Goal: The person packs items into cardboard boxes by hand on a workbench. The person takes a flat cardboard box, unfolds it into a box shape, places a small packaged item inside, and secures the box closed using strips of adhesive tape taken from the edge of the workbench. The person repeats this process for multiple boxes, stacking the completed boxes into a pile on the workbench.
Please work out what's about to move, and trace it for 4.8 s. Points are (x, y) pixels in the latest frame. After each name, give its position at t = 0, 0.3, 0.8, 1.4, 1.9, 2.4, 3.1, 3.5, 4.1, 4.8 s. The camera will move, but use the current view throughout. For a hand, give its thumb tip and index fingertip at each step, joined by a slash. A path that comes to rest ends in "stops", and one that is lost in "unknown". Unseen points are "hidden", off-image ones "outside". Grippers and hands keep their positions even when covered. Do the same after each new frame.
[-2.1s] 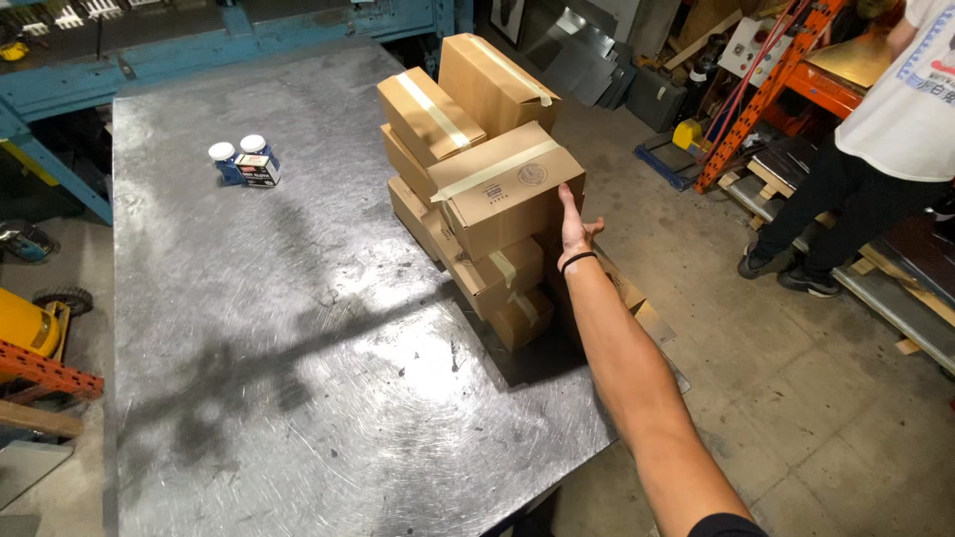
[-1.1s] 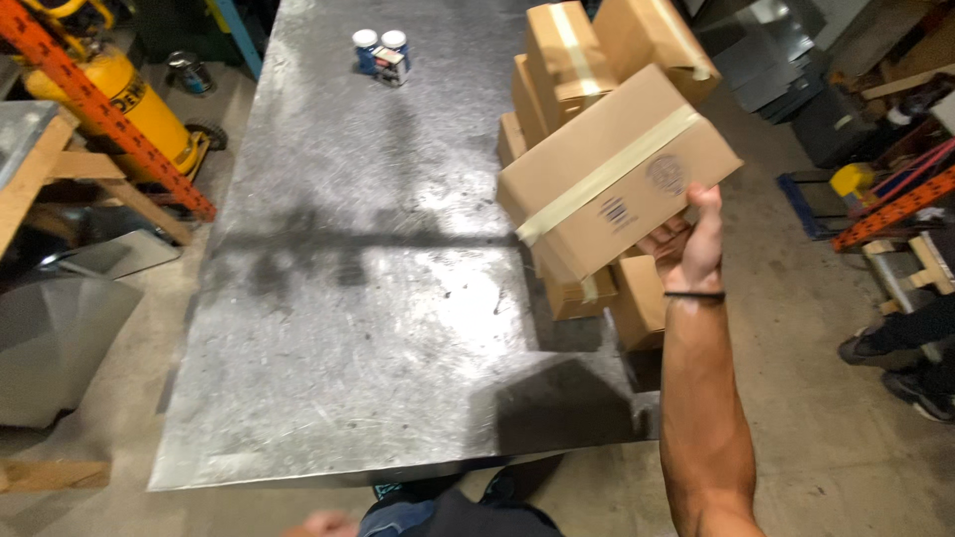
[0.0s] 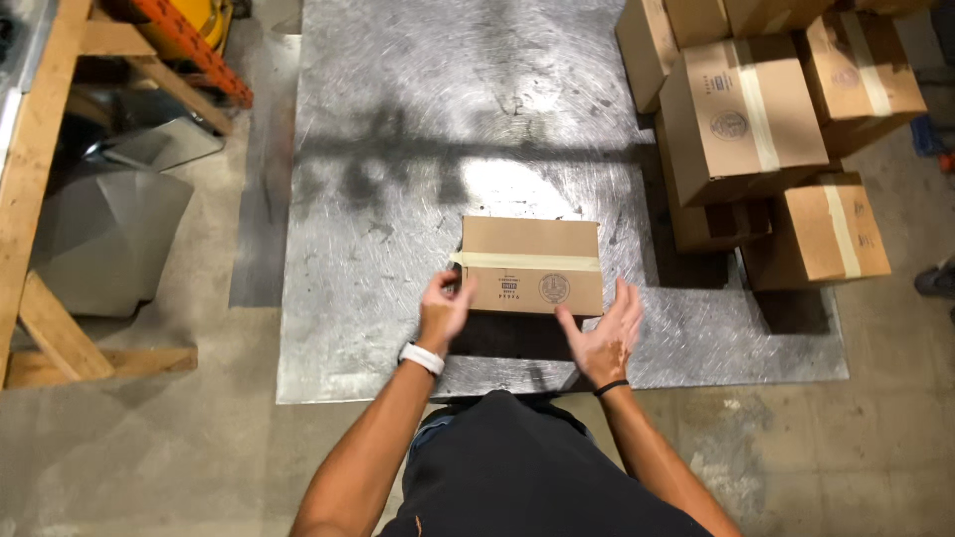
left hand: (484, 279)/(459, 273) (459, 251)/(450, 256) (454, 255)/(450, 260) (463, 242)/(454, 249) (463, 254)/(452, 261) (463, 257)/(453, 260) (454, 262)/(450, 258) (457, 254)/(456, 244) (438, 261)/(445, 266) (370, 228)/(389, 234)
right hand: (557, 306)/(608, 281) (494, 344)/(493, 307) (487, 356)/(481, 310) (489, 356)/(481, 307) (484, 352)/(481, 311) (478, 345)/(478, 312) (482, 348)/(482, 313) (483, 346)/(483, 311) (485, 344)/(484, 313) (482, 334)/(482, 310)

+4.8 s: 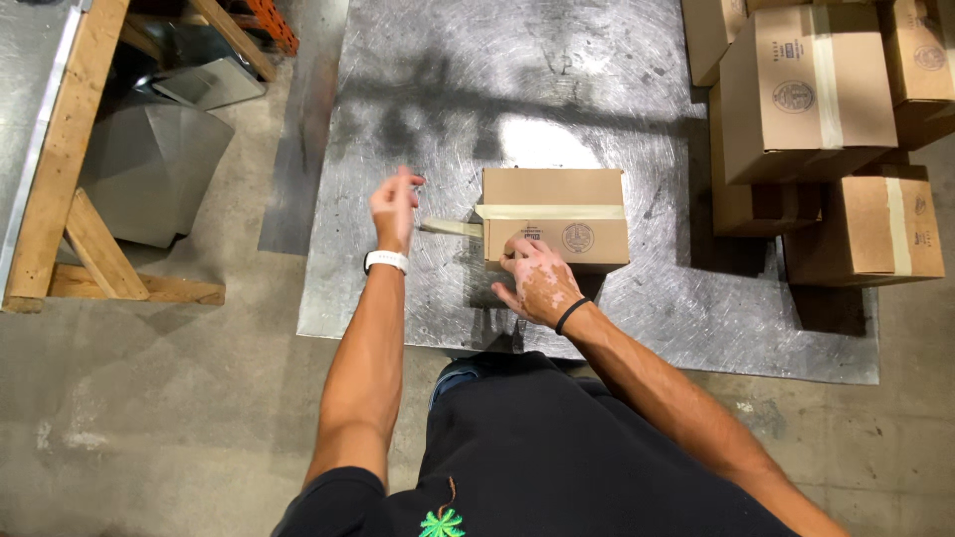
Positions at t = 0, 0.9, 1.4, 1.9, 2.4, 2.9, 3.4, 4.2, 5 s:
strip of masking tape: (551, 212) (549, 189) (629, 186) (790, 211) (629, 165) (303, 130) (319, 98) (330, 95) (343, 77)
left hand: (399, 169)/(417, 178) (527, 164)/(513, 165) (593, 215)/(569, 152) (619, 246)/(601, 191) (638, 167)/(630, 165) (300, 142)/(301, 140) (314, 100)/(319, 103) (334, 102)/(338, 110) (329, 106)/(307, 105)
right hand: (499, 288)/(501, 266) (552, 201)/(563, 206) (628, 166)/(627, 152) (842, 168)/(860, 156) (657, 126)/(664, 119) (329, 106)/(337, 108) (335, 97)/(347, 100) (343, 94)/(364, 98) (424, 294)/(436, 318)

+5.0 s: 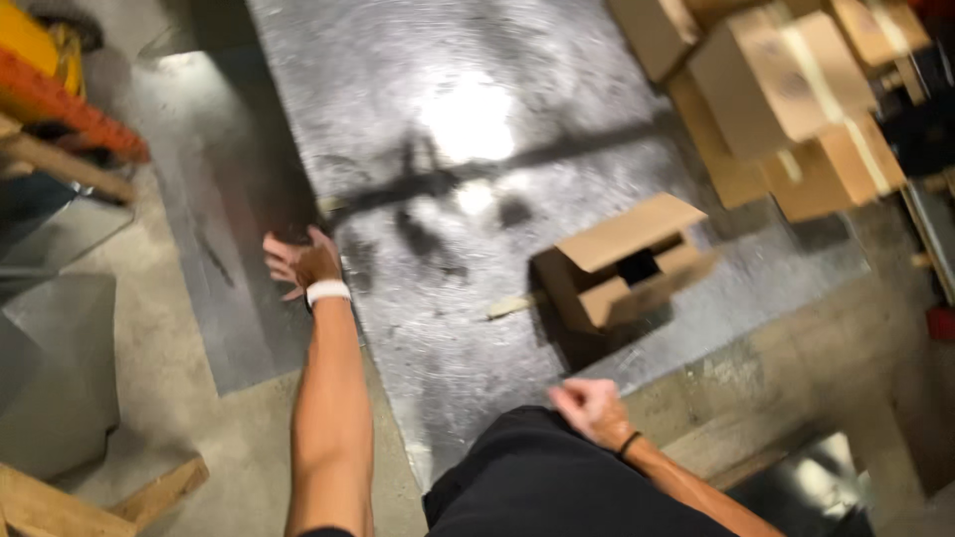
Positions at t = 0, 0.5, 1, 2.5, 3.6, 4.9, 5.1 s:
small printed cardboard box: (624, 272) (622, 251) (637, 258) (661, 251) (682, 279) stops
blue jar with white lid: hidden hidden hidden hidden (638, 264) (878, 228) (873, 221)
left hand: (324, 234)/(295, 243) (616, 279)/(563, 265) (623, 278)/(565, 278) (661, 299)/(631, 293) (691, 329)/(631, 296) (694, 326)/(622, 302) (697, 327)/(623, 303)
right hand: (549, 389)/(576, 406) (706, 232)/(691, 236) (675, 298)/(666, 219) (672, 198)/(661, 183) (666, 280)/(647, 247) (853, 243)/(906, 204) (856, 240)/(898, 208)

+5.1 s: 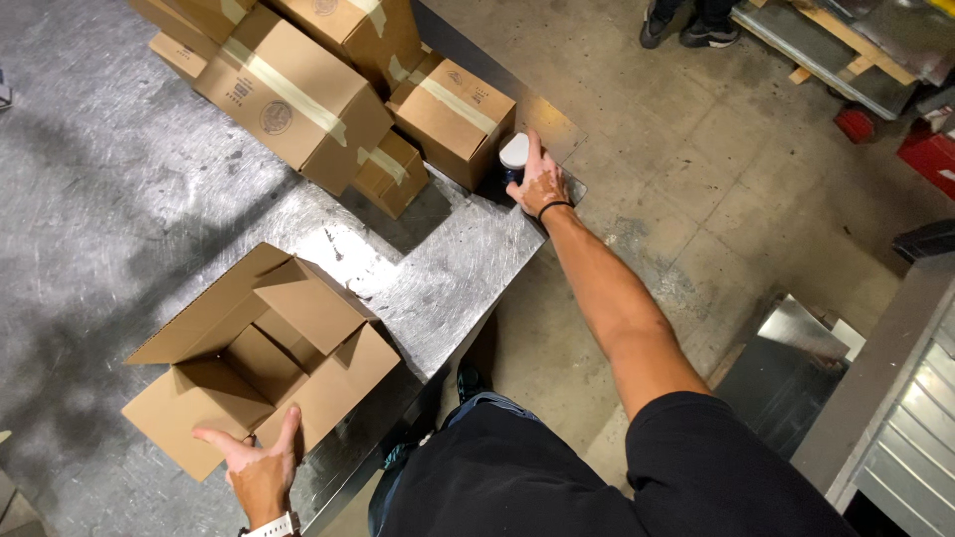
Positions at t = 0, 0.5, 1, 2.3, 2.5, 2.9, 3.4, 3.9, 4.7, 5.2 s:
small printed cardboard box: (263, 359) (267, 360) (306, 366) (305, 238) (324, 234) (318, 234) (245, 248) (219, 315) (214, 353) (214, 353)
strip of masking tape: hidden hidden hidden hidden (126, 276) (123, 308) outside outside outside outside
left hand: (294, 407)/(191, 432) (296, 412)/(195, 436) (324, 448)/(232, 470) (151, 317)/(49, 280) (127, 300)/(106, 279) (17, 377)/(18, 359) outside outside outside outside
right hand: (513, 185)/(530, 134) (464, 174)/(524, 119) (343, 463)/(304, 401) (325, 267)/(303, 238) (342, 252)/(331, 215) (349, 226)/(339, 206) (285, 241)/(255, 219) (197, 360)/(201, 345) outside outside

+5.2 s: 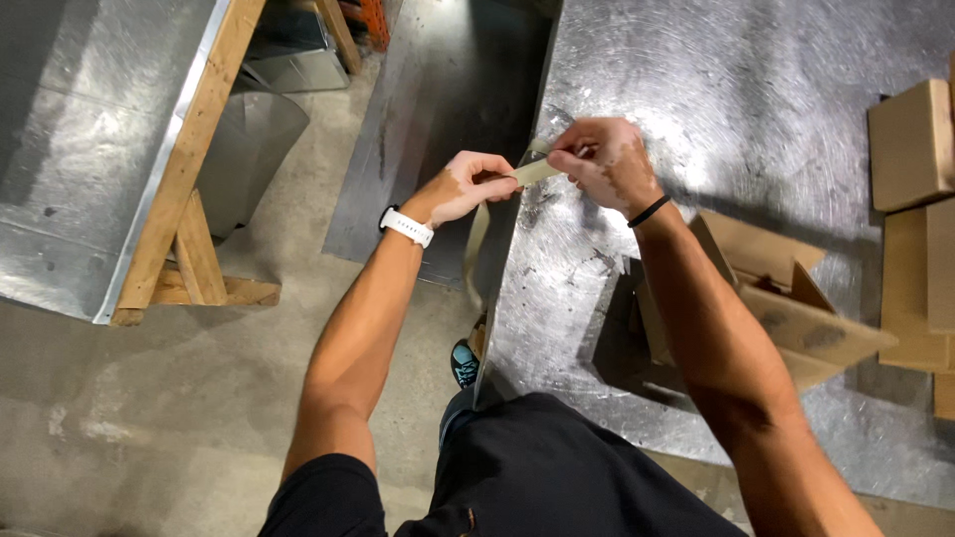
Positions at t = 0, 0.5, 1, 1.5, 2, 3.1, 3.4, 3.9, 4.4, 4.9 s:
small printed cardboard box: (761, 313) (761, 313) (761, 313) (761, 313) (761, 313) (764, 358) (761, 391) (871, 451) (837, 437) (878, 396)
strip of masking tape: (515, 180) (533, 174) (540, 168) (534, 169) (526, 173) (548, 170) stops
left hand: (518, 188)/(522, 187) (522, 172)/(519, 180) (526, 167)/(527, 173) (532, 175)/(527, 178) (502, 196)/(498, 185) (735, 308)/(715, 241) (772, 438)/(799, 359) (780, 471)/(798, 421) (804, 503)/(835, 459) (877, 489)/(934, 463)
right hand: (548, 161)/(550, 151) (550, 176)/(559, 177) (558, 166)/(563, 168) (539, 174)/(558, 168) (525, 208)/(552, 175) (819, 379)/(838, 346) (825, 419)/(868, 401) (807, 390)/(807, 400) (735, 375)/(749, 358) (763, 360)/(783, 353)

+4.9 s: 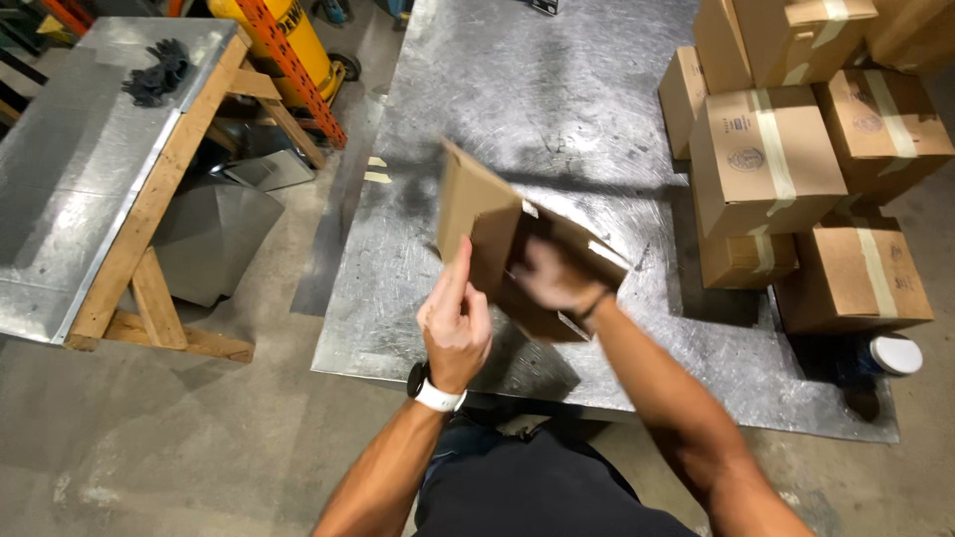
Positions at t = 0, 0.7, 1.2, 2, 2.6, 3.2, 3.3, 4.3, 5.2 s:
small printed cardboard box: (522, 246) (554, 300) (551, 292) (435, 49) (422, 62) (435, 71) stops
small printed cardboard box: (766, 157) (766, 157) (766, 157) (766, 157) (766, 157) (766, 157) (766, 157) (574, 245) (548, 292)
left hand: (473, 294)/(477, 250) (570, 372)/(565, 340) (550, 373)/(545, 344) (425, 126)/(420, 131) (417, 134)/(433, 156) (567, 208)/(579, 231) (645, 179)/(645, 197) (535, 231)/(527, 234) (477, 270)/(481, 276)
right hand: (504, 266)/(526, 260) (593, 320)/(633, 322) (583, 330)/(585, 342) (542, 216)/(543, 214) (610, 308)/(595, 316) (771, 240)/(767, 244) (821, 204)/(838, 214) (691, 231)/(681, 227) (588, 325)/(611, 317)

